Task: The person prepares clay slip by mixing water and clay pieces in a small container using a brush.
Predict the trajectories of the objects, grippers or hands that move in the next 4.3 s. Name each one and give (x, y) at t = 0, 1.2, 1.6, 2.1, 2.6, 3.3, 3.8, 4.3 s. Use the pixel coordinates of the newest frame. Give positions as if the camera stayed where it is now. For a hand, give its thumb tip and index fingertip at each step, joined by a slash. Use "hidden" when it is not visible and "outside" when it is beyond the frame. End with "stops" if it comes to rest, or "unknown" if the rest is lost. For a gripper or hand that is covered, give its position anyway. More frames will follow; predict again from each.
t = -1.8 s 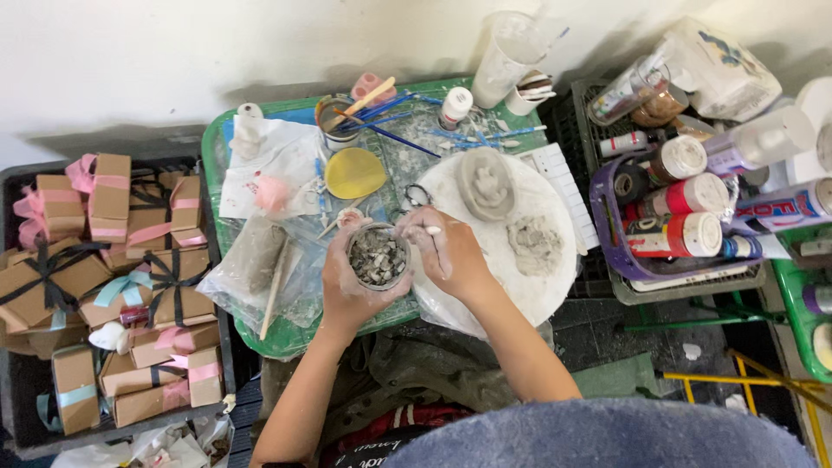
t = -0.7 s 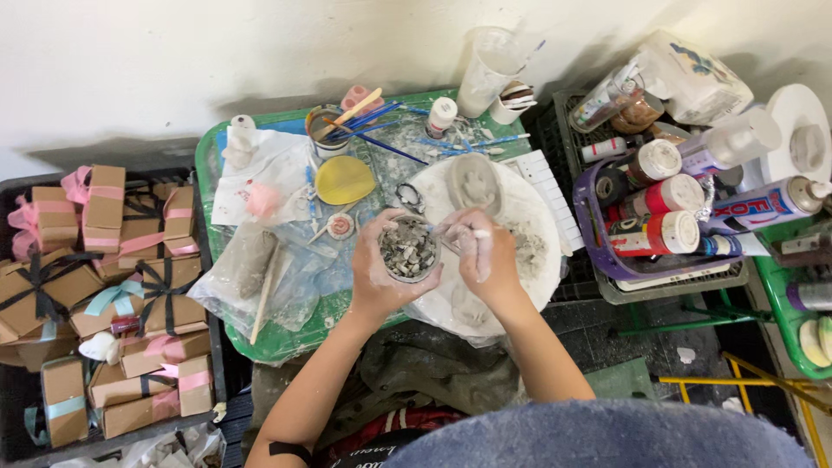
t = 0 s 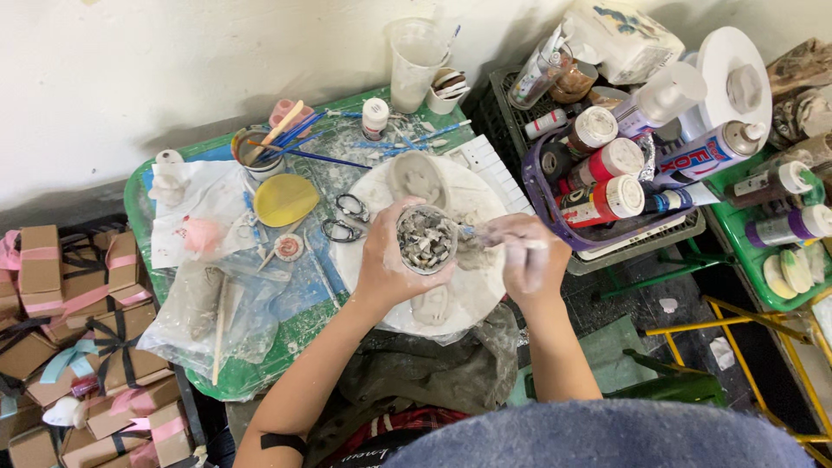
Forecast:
small cup of clay pieces: (425, 239) (454, 233) (520, 277) (587, 340) (578, 316) (567, 300) stops
blue brush with white end: (478, 234) (503, 213) (579, 275) (628, 336) (627, 334) (612, 327) stops
left hand: (450, 264)/(412, 202) (474, 261)/(447, 193) (532, 311)/(524, 235) (590, 383)/(596, 294) (587, 354)/(581, 265) (581, 331)/(577, 259) (575, 336)/(574, 264) (576, 337)/(575, 262)
right hand: (512, 228)/(501, 232) (512, 215)/(509, 203) (588, 277)/(587, 266) (633, 330)/(637, 324) (648, 339)/(645, 331) (634, 334)/(632, 327) (627, 332)/(632, 327) (628, 347)/(625, 335)

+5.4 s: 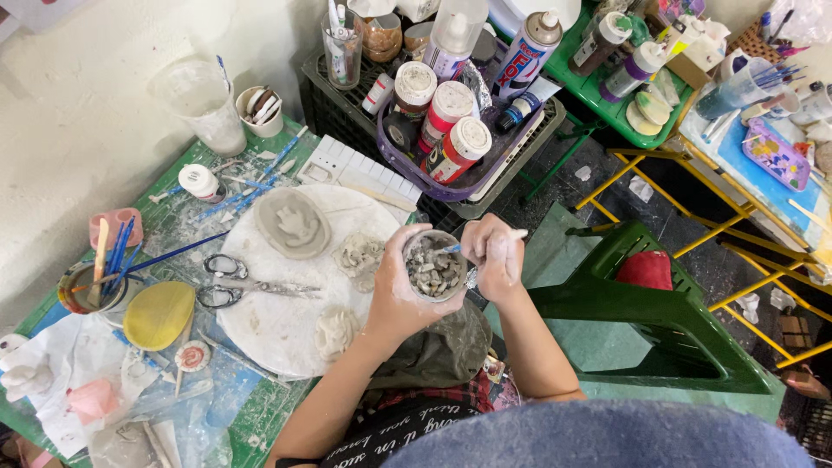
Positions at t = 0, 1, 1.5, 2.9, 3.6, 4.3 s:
small cup of clay pieces: (434, 265) (418, 266) (408, 253) (396, 269) (416, 274) (415, 271)
blue brush with white end: (471, 244) (430, 265) (467, 274) (466, 288) (497, 276) (521, 263)
left hand: (465, 290)/(420, 227) (456, 299)/(389, 221) (443, 279)/(366, 212) (427, 297)/(364, 218) (447, 301)/(390, 226) (447, 300)/(389, 223)
right hand: (499, 238)/(477, 247) (444, 284)/(448, 286) (499, 258)/(486, 280) (509, 294)/(491, 309) (575, 278)/(524, 291) (613, 257)/(555, 275)

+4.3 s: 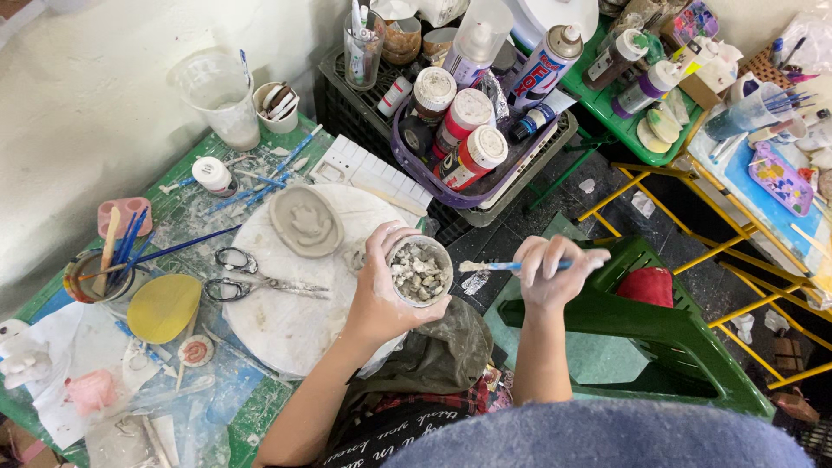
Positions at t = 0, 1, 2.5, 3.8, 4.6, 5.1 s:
small cup of clay pieces: (419, 270) (470, 270) (463, 274) (467, 283) (424, 281) (261, 345)
blue brush with white end: (523, 266) (546, 250) (522, 258) (500, 278) (453, 274) (282, 314)
left hand: (449, 301)/(395, 221) (496, 293)/(458, 231) (485, 293)/(455, 243) (487, 317)/(455, 241) (455, 310)/(410, 241) (312, 344)/(215, 324)
right hand: (615, 264)/(556, 280) (594, 235)/(571, 241) (540, 239)/(524, 255) (518, 278)/(502, 284) (449, 271)/(444, 278) (309, 301)/(299, 307)

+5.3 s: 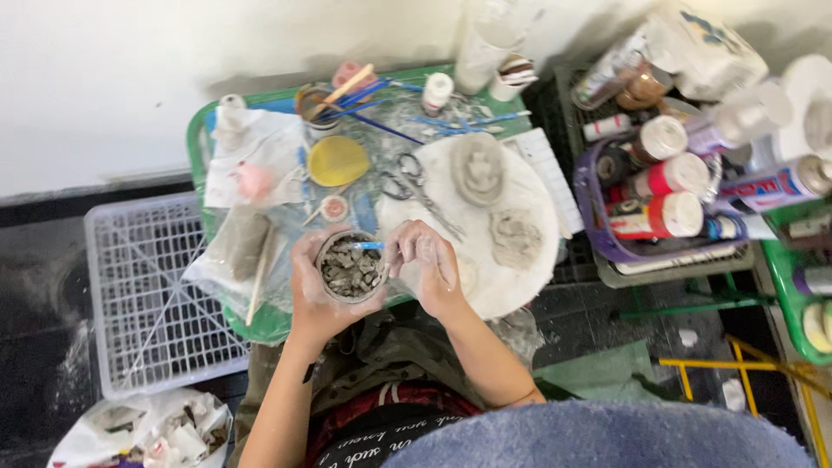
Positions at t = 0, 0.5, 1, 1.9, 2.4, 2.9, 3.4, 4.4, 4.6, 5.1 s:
small cup of clay pieces: (351, 265) (321, 284) (336, 280) (347, 278) stops
blue brush with white end: (380, 246) (341, 268) (355, 264) (391, 271) (379, 277) (389, 301) (402, 269) (383, 289) (392, 296) (409, 294)
left hand: (388, 287)/(328, 233) (356, 291)/(293, 261) (370, 290)/(310, 257) (380, 290)/(322, 253) stops
right hand: (427, 240)/(406, 255) (358, 253)/(362, 274) (351, 249)/(360, 267) (404, 259)/(397, 261) (400, 269)/(392, 281) (422, 321)/(417, 324) (434, 272)/(421, 270) (406, 304)/(395, 299) (408, 321)/(402, 315) (440, 309)/(428, 303)

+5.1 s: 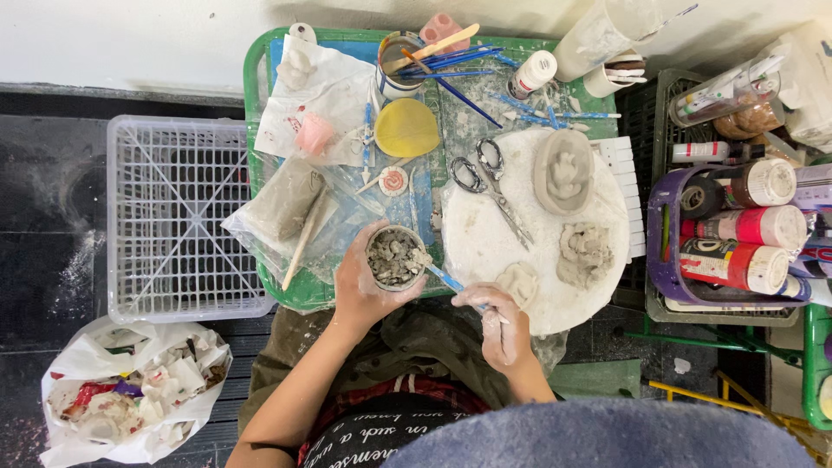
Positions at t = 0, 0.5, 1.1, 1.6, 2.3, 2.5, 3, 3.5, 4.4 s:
blue brush with white end: (456, 285) (442, 244) (431, 256) (417, 259) (416, 242) (425, 235) (407, 262) (409, 264) (417, 251)
left hand: (424, 276)/(379, 223) (424, 287)/(394, 244) (421, 281)/(381, 223) (423, 282)/(379, 222) (421, 280)/(379, 222) (423, 280)/(377, 222) (419, 279)/(378, 221) (415, 273)/(378, 218) (418, 284)/(374, 226)
right hand: (487, 308)/(476, 298) (458, 238)/(446, 240) (448, 255)/(437, 256) (421, 257)/(414, 261) (418, 231)/(408, 240) (433, 229)/(423, 233) (421, 253)/(399, 267) (398, 255)/(402, 272) (422, 219)/(421, 242)

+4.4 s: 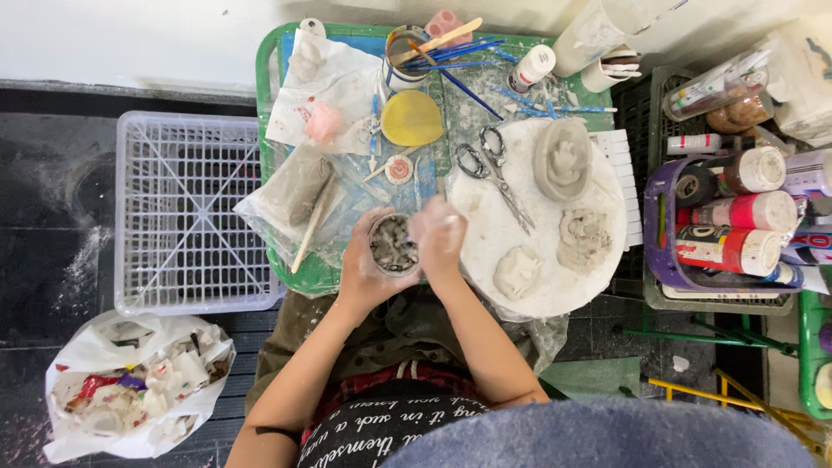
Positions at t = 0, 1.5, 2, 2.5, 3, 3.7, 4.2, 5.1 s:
blue brush with white end: (419, 237) (411, 224) (425, 267) (448, 261) (448, 246) (439, 238) (446, 247) (440, 288)
left hand: (420, 268)/(378, 210) (422, 264)/(378, 205) (422, 266)/(383, 203) (426, 265)/(386, 209) (429, 267)/(392, 217) (420, 269)/(391, 207) (421, 265)/(387, 212) (429, 288)/(437, 214)
right hand: (423, 205)/(423, 228) (439, 209)/(426, 235) (482, 287)/(459, 292) (455, 263)/(442, 256) (463, 237)/(452, 243) (448, 227)/(439, 239) (451, 251)/(449, 247) (443, 294)/(443, 286)

